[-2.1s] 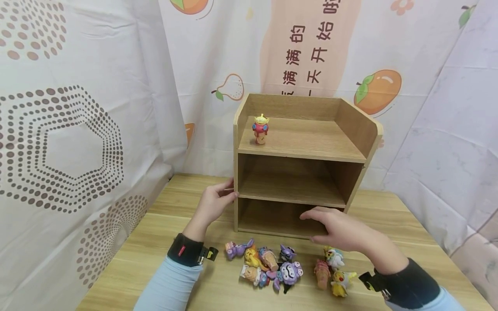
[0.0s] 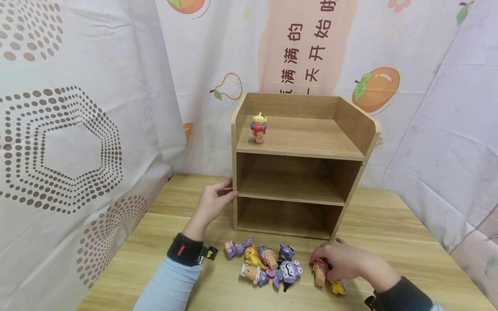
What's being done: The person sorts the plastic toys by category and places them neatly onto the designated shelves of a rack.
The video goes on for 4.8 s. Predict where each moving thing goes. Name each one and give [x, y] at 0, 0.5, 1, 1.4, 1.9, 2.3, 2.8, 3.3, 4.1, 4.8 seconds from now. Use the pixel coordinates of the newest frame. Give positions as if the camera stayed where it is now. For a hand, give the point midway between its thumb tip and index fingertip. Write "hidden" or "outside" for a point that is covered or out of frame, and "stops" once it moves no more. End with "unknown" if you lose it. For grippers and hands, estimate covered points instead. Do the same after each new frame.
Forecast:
pink ice cream cone figurine: [321, 272] [318, 271] [317, 269] [317, 266] [315, 260] [314, 253] [313, 247] [312, 240] [311, 235] [314, 215]
right hand: [327, 273] [325, 274] [323, 272] [322, 270] [319, 261] [318, 254] [317, 246] [318, 236] [318, 233] [321, 213]

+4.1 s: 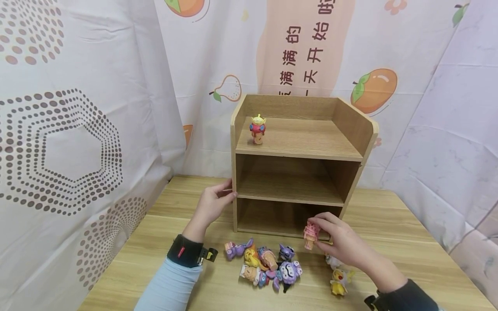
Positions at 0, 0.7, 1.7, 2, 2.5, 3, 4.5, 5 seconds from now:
pink ice cream cone figurine: [310, 235] [313, 216] [306, 194] [303, 186] [300, 173] [298, 161] [289, 136] [285, 134]
right hand: [318, 233] [320, 213] [314, 192] [311, 184] [307, 170] [307, 159] [296, 132] [292, 130]

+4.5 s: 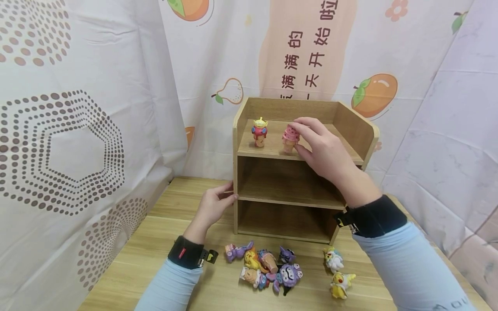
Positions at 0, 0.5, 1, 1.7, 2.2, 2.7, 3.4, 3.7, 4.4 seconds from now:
pink ice cream cone figurine: [290, 139] [286, 137] [283, 135] stops
right hand: [298, 135] [294, 133] [289, 130] [286, 130] [286, 131] [286, 130] [291, 132] [297, 135] [304, 144]

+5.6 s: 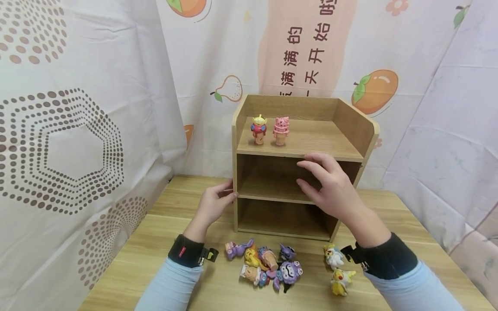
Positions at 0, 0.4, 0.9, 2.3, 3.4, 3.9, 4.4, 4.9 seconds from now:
right hand: [303, 172] [298, 186] [295, 203] [274, 234] [267, 250] [266, 255] [267, 258] [267, 259]

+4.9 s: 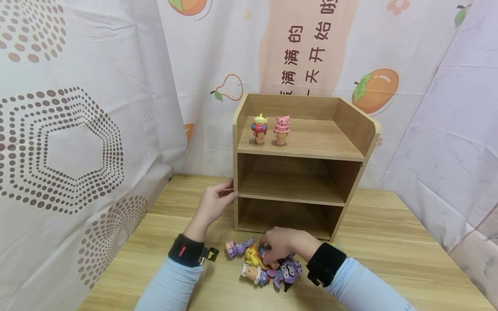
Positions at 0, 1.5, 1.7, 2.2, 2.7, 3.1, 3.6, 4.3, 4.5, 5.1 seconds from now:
blue Stitch ice cream cone figurine: [265, 254] [265, 253] [265, 252] [265, 250] [265, 246] [264, 240] [264, 234] [269, 219] [271, 216] [280, 207]
right hand: [267, 258] [265, 259] [266, 258] [265, 254] [264, 248] [263, 243] [264, 235] [269, 220] [271, 216] [280, 206]

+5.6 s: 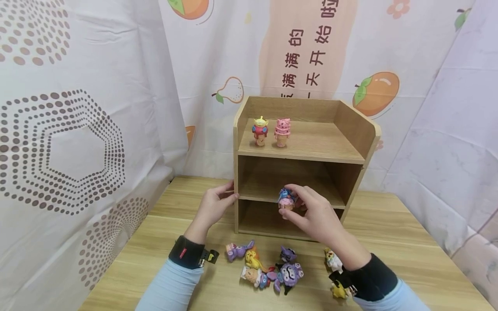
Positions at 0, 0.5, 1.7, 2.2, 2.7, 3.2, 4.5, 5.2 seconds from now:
blue Stitch ice cream cone figurine: [286, 201] [292, 193] [305, 170] [310, 159] [314, 145] [316, 136] [311, 132] [310, 132]
right hand: [288, 201] [294, 194] [308, 169] [313, 157] [317, 142] [319, 132] [314, 128] [313, 128]

